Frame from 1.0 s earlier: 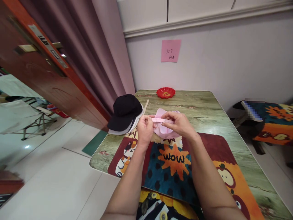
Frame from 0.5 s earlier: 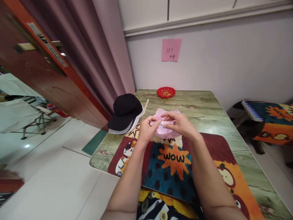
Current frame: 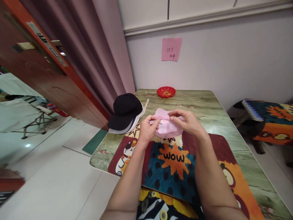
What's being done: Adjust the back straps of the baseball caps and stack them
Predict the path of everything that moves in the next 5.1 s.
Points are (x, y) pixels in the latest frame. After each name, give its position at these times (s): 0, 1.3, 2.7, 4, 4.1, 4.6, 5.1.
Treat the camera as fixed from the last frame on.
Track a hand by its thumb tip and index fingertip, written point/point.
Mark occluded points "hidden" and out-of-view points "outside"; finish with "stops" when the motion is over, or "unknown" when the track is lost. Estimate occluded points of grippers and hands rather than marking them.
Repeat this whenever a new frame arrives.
left hand: (161, 120)/(158, 122) (161, 118)/(159, 123) (166, 123)/(165, 118) (165, 124)/(167, 120) stops
right hand: (170, 119)/(168, 116) (161, 121)/(159, 121) (165, 116)/(169, 118) (167, 121)/(169, 123) stops

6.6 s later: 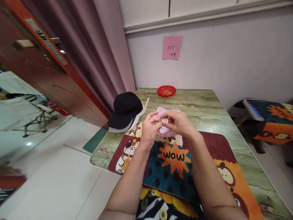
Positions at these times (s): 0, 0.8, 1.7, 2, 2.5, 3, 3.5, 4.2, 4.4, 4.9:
left hand: (164, 123)/(158, 114) (160, 121)/(156, 117) (161, 117)/(160, 120) (160, 117)/(157, 120) (157, 116)/(153, 119) (158, 118)/(154, 116) (161, 121)/(158, 122) (160, 121)/(160, 118) stops

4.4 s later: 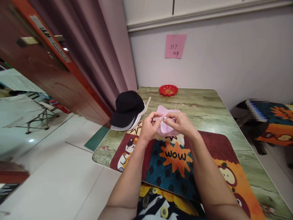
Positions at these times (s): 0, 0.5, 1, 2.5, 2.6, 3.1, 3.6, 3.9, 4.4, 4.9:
pink baseball cap: (167, 123) (167, 123) (166, 123) (166, 123) (167, 123) (167, 123) (168, 122) (172, 123) (169, 122) (170, 118)
left hand: (162, 119)/(163, 117) (161, 118)/(163, 117) (162, 117)/(158, 119) (159, 118)/(157, 111) (160, 120)/(162, 113) (162, 121)/(162, 123) (146, 116)/(147, 112) (156, 123)/(164, 111) (154, 124)/(159, 117) (148, 111)/(147, 109)
right hand: (163, 120)/(165, 123) (164, 119)/(166, 124) (164, 119)/(163, 118) (164, 119)/(164, 122) (164, 120)/(164, 123) (164, 121)/(164, 124) (192, 113)/(185, 110) (188, 127)/(180, 120) (186, 127)/(178, 123) (190, 109)/(186, 108)

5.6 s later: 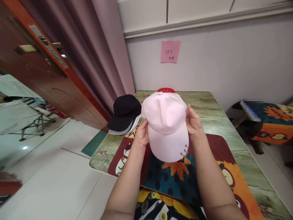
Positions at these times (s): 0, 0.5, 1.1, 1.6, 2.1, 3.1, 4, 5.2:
pink baseball cap: (166, 123) (166, 128) (166, 130) (168, 128) (169, 116) (208, 104) (211, 112) (207, 109)
left hand: (150, 118)/(154, 115) (138, 118)/(149, 113) (131, 120)/(150, 113) (135, 118)/(154, 113) (159, 122)/(157, 119) (167, 134)/(168, 134) (167, 133)/(168, 134) (165, 132)/(166, 134)
right hand: (185, 105)/(180, 105) (184, 108)/(168, 107) (180, 109)/(166, 108) (184, 109)/(174, 107) (193, 106)/(175, 108) (216, 115)/(219, 113) (226, 125)/(228, 125) (209, 129)/(226, 126)

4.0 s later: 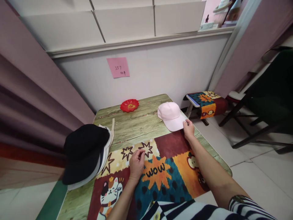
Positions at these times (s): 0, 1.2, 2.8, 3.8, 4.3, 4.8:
black baseball cap: (85, 150) (85, 150) (87, 148) (89, 143) (146, 142) (156, 155)
left hand: (143, 152)/(145, 152) (141, 153)/(143, 153) (83, 150)/(82, 150) (65, 143)/(61, 141) (127, 151)/(124, 152) (135, 145)/(141, 143)
right hand: (184, 122)/(185, 120) (175, 131)/(184, 123) (183, 133)/(185, 128) (161, 135)/(161, 134) (149, 130)/(146, 124) (156, 128)/(150, 123)

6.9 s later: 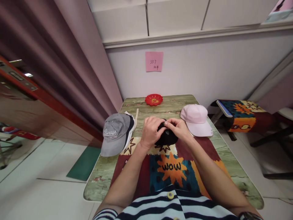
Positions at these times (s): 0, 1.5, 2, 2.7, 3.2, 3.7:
left hand: (166, 126)/(165, 122) (165, 127)/(159, 123) (164, 127)/(159, 123) (164, 131)/(160, 125) (165, 132)/(162, 127) (163, 129)/(159, 132)
right hand: (165, 123)/(167, 127) (166, 123)/(166, 127) (167, 123)/(168, 127) (165, 127)/(165, 130) (163, 127)/(164, 131) (160, 132)/(159, 124)

